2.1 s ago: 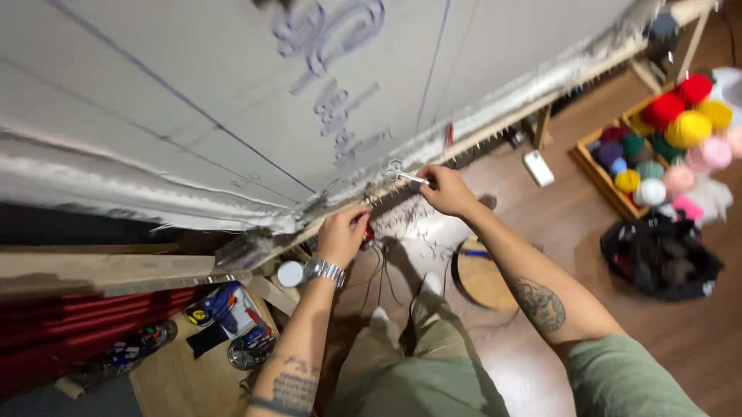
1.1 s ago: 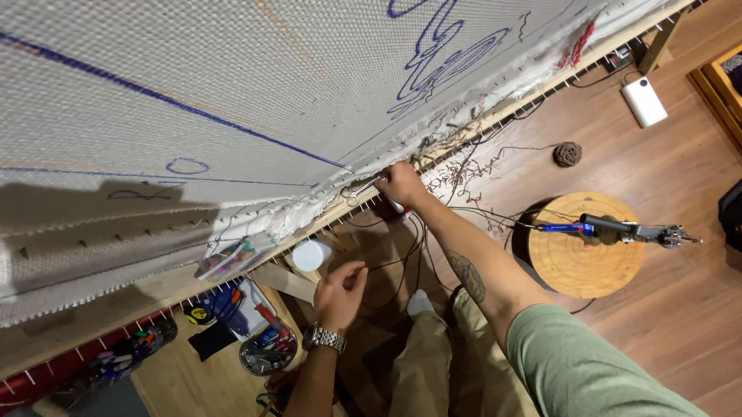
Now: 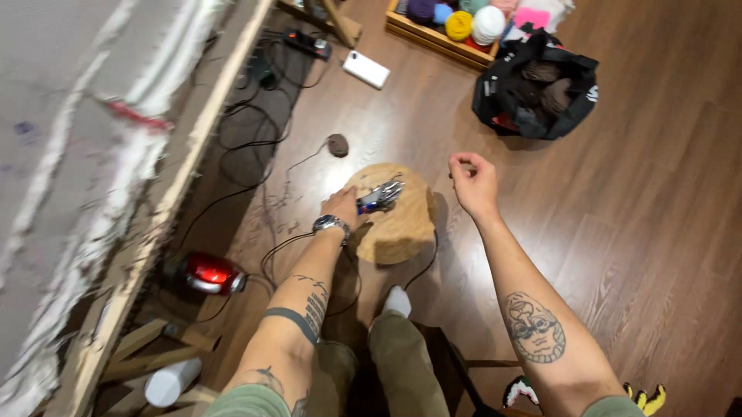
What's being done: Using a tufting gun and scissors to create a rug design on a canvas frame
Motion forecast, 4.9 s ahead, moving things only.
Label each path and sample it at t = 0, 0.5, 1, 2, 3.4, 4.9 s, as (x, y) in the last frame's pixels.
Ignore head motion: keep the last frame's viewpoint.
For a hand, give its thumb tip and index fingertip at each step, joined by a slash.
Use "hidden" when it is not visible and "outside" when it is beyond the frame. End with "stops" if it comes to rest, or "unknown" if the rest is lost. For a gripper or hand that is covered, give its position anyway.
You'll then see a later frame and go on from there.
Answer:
silver and blue tufting gun: (378, 198) (386, 194) (346, 244) hidden hidden hidden
left hand: (369, 216)/(354, 187) (369, 203)/(368, 199) (293, 266)/(270, 267) outside unknown
right hand: (452, 163)/(451, 159) (476, 208)/(476, 208) (415, 272)/(413, 266) unknown

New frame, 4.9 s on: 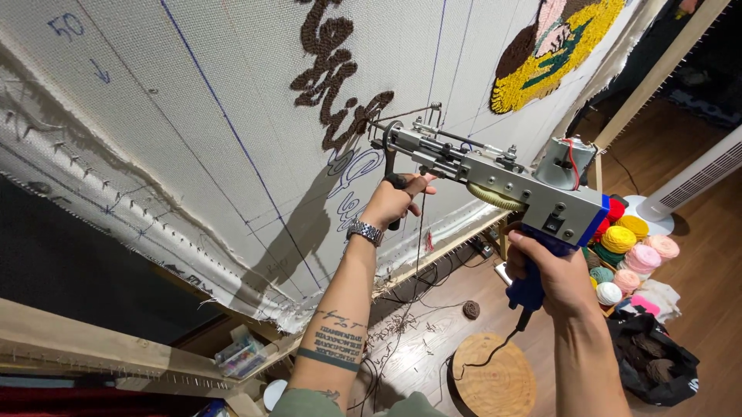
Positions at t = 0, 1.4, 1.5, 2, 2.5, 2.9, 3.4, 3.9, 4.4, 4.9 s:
silver and blue tufting gun: (510, 188) (458, 168) (455, 164) (499, 183) (534, 193) (542, 197) (558, 202) (559, 201) (564, 205) (528, 218)
left hand: (430, 176)/(426, 179) (402, 156)/(401, 162) (402, 150)/(401, 157) (428, 170)/(426, 175) (454, 179)/(451, 181) (440, 192)/(431, 162) (387, 129)/(375, 140) (378, 119)/(358, 140) (373, 138)/(366, 158) (450, 218)/(437, 216)
right hand: (509, 235)/(509, 240) (460, 208)/(465, 235) (459, 207)/(463, 232) (501, 229)/(511, 244) (532, 243)/(540, 268) (542, 248)/(549, 253) (555, 252)/(568, 250) (562, 253)/(565, 251) (570, 261)/(577, 260) (551, 278)/(554, 275)

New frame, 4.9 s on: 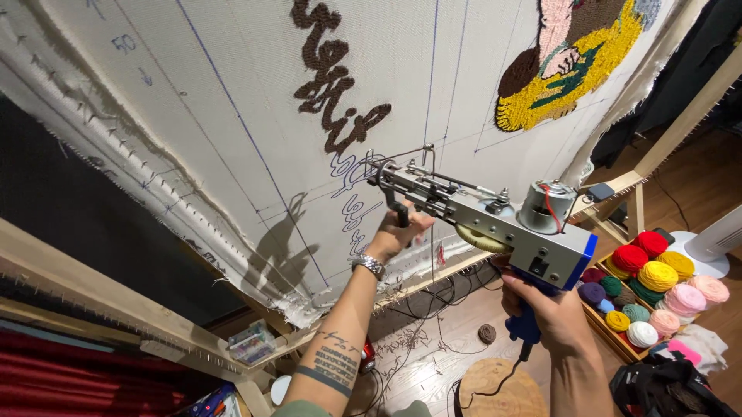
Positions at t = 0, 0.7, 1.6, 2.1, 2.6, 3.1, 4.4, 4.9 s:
silver and blue tufting gun: (496, 224) (466, 231) (447, 234) (460, 232) (460, 230) (456, 234) (457, 260) (454, 265)
left hand: (430, 221)/(419, 218) (409, 236)/(400, 247) (390, 244)/(391, 240) (386, 242)/(394, 246) (385, 239)/(394, 245) (375, 249)/(392, 236) (404, 275)/(404, 282) (398, 265)/(399, 263)
right hand: (504, 278)/(511, 277) (472, 285)/(474, 286) (449, 285)/(451, 283) (469, 281)/(472, 288) (469, 280)/(470, 287) (465, 272)/(473, 262) unknown

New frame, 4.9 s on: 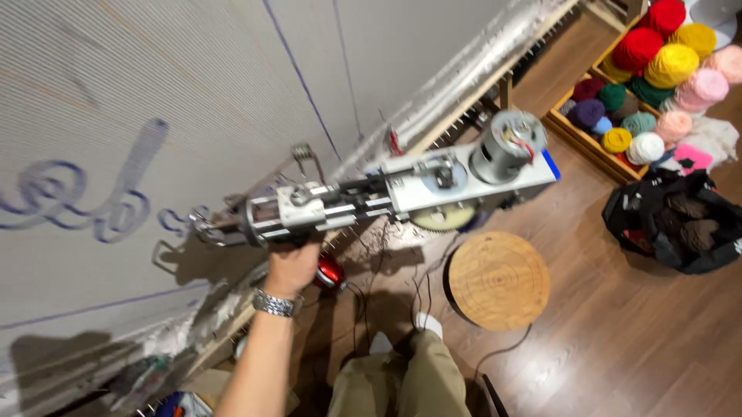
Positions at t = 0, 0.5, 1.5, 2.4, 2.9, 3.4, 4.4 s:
silver and blue tufting gun: (431, 188) (431, 159) hidden hidden hidden hidden hidden
left hand: (320, 223)/(322, 220) (326, 227)/(328, 214) outside/(172, 416) unknown

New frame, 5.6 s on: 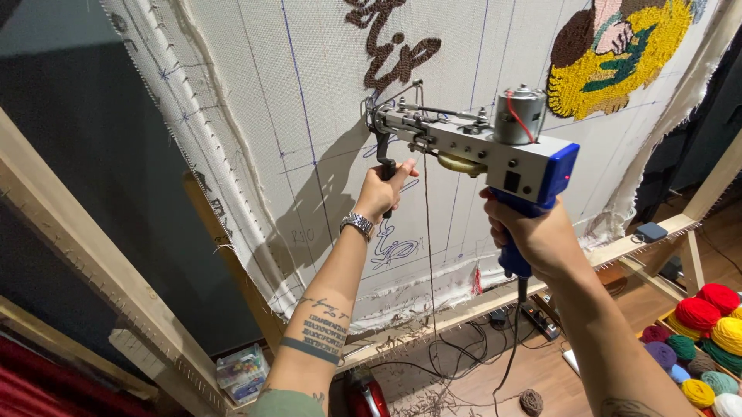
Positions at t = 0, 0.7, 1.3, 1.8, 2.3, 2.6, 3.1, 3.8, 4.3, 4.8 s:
silver and blue tufting gun: (479, 149) (453, 145) (453, 136) (499, 152) (525, 149) (532, 154) (539, 167) (523, 174) (528, 174) (519, 174)
left hand: (410, 162)/(414, 176) (398, 153)/(402, 166) (400, 146)/(403, 156) (426, 173)/(438, 168) (440, 165)/(445, 165) (384, 127)/(375, 122) (370, 116)/(371, 114) (368, 143)/(377, 150) (375, 134)/(373, 142) (430, 190)/(425, 176)
right hand: (482, 203)/(487, 205) (452, 190)/(460, 204) (455, 183)/(459, 191) (503, 209)/(498, 193) (524, 211)/(516, 196) (537, 220)/(524, 201) (544, 230)/(534, 212) (529, 230)/(521, 213) (533, 232)/(527, 212) (534, 233)/(520, 213)

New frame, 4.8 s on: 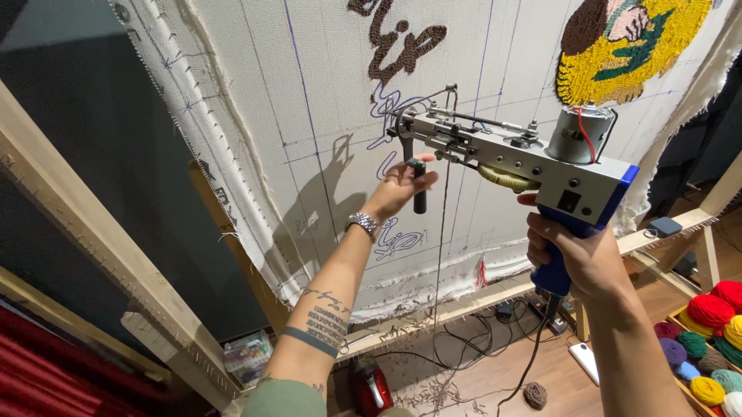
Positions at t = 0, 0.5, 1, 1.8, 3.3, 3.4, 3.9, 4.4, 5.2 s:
silver and blue tufting gun: (522, 161) (515, 149) (502, 138) (471, 130) (479, 122) (489, 126) (518, 129) (533, 131) (555, 131)
left hand: (432, 178)/(429, 164) (446, 174)/(441, 180) (449, 170)/(443, 171) (436, 163)/(428, 159) (428, 152)/(433, 140) (428, 154)/(439, 144) (442, 152)/(447, 153) (451, 146)/(450, 156) (462, 146)/(467, 141)
right hand: (533, 220)/(520, 200) (528, 208)/(514, 190) (513, 196)/(504, 179) (474, 184)/(473, 177) (480, 179)/(475, 171) (494, 186)/(485, 174) (518, 194)/(508, 179) (532, 198)/(518, 180) (552, 204)/(534, 181)

